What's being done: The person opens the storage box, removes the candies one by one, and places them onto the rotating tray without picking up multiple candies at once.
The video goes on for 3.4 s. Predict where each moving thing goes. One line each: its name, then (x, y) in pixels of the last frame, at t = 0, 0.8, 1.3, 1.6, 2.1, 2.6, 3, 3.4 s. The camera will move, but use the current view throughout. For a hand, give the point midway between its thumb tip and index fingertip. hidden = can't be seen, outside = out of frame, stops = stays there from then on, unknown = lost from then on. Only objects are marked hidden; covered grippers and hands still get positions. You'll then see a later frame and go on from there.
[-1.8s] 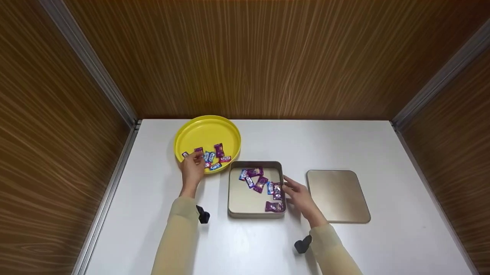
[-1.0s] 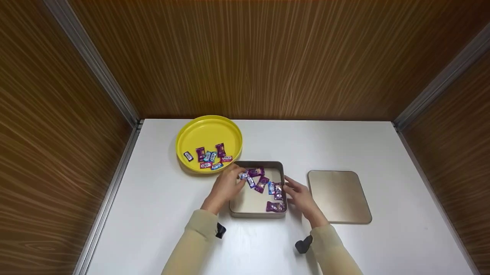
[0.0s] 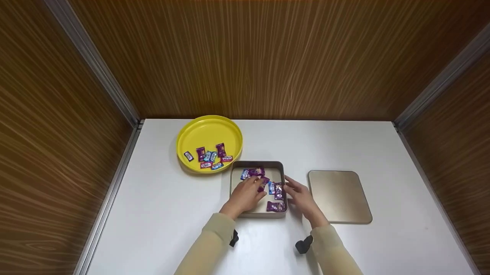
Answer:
purple wrapped candy: (263, 183) (261, 187) (257, 188) (257, 193) (259, 194) (250, 183) (243, 175) (225, 165)
left hand: (269, 183) (268, 190) (261, 195) (260, 195) (264, 190) (259, 182) (249, 174) (233, 164)

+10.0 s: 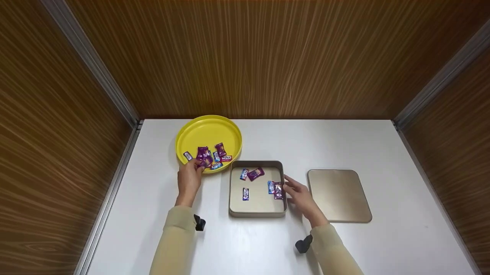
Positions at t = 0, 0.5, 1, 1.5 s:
purple wrapped candy: (204, 162) (191, 160) (194, 160) (191, 155)
left hand: (206, 164) (197, 161) (194, 156) (193, 147)

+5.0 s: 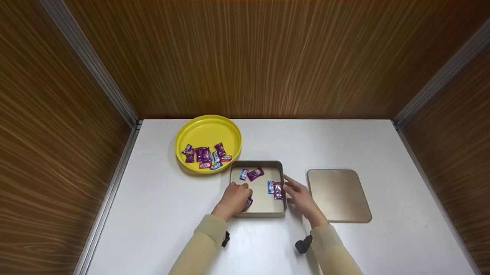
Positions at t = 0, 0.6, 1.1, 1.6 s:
small dark blue and white candy: (250, 201) (250, 192) (243, 182) (225, 170)
left hand: (252, 198) (254, 192) (247, 181) (230, 169)

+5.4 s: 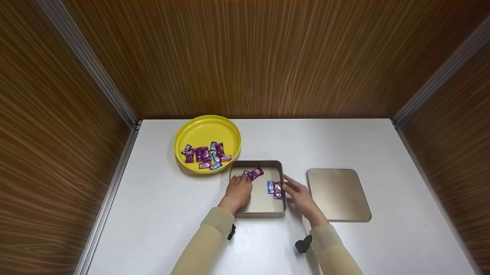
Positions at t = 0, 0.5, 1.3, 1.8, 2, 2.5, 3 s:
left hand: (252, 181) (251, 186) (250, 189) (253, 186) (252, 181) (229, 165) (213, 163)

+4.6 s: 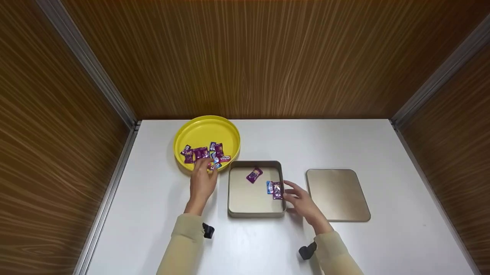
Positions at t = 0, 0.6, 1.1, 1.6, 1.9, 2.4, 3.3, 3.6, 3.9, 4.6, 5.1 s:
purple wrapped candy: (254, 175) (254, 175) (255, 174) (256, 173) (255, 174) (252, 181) (253, 196) (252, 193) (252, 190) (233, 176) (216, 164)
left hand: (219, 162) (244, 170) (258, 181) (262, 183) (262, 186) (258, 187) (255, 192) (255, 191) (257, 189) (239, 174) (219, 163)

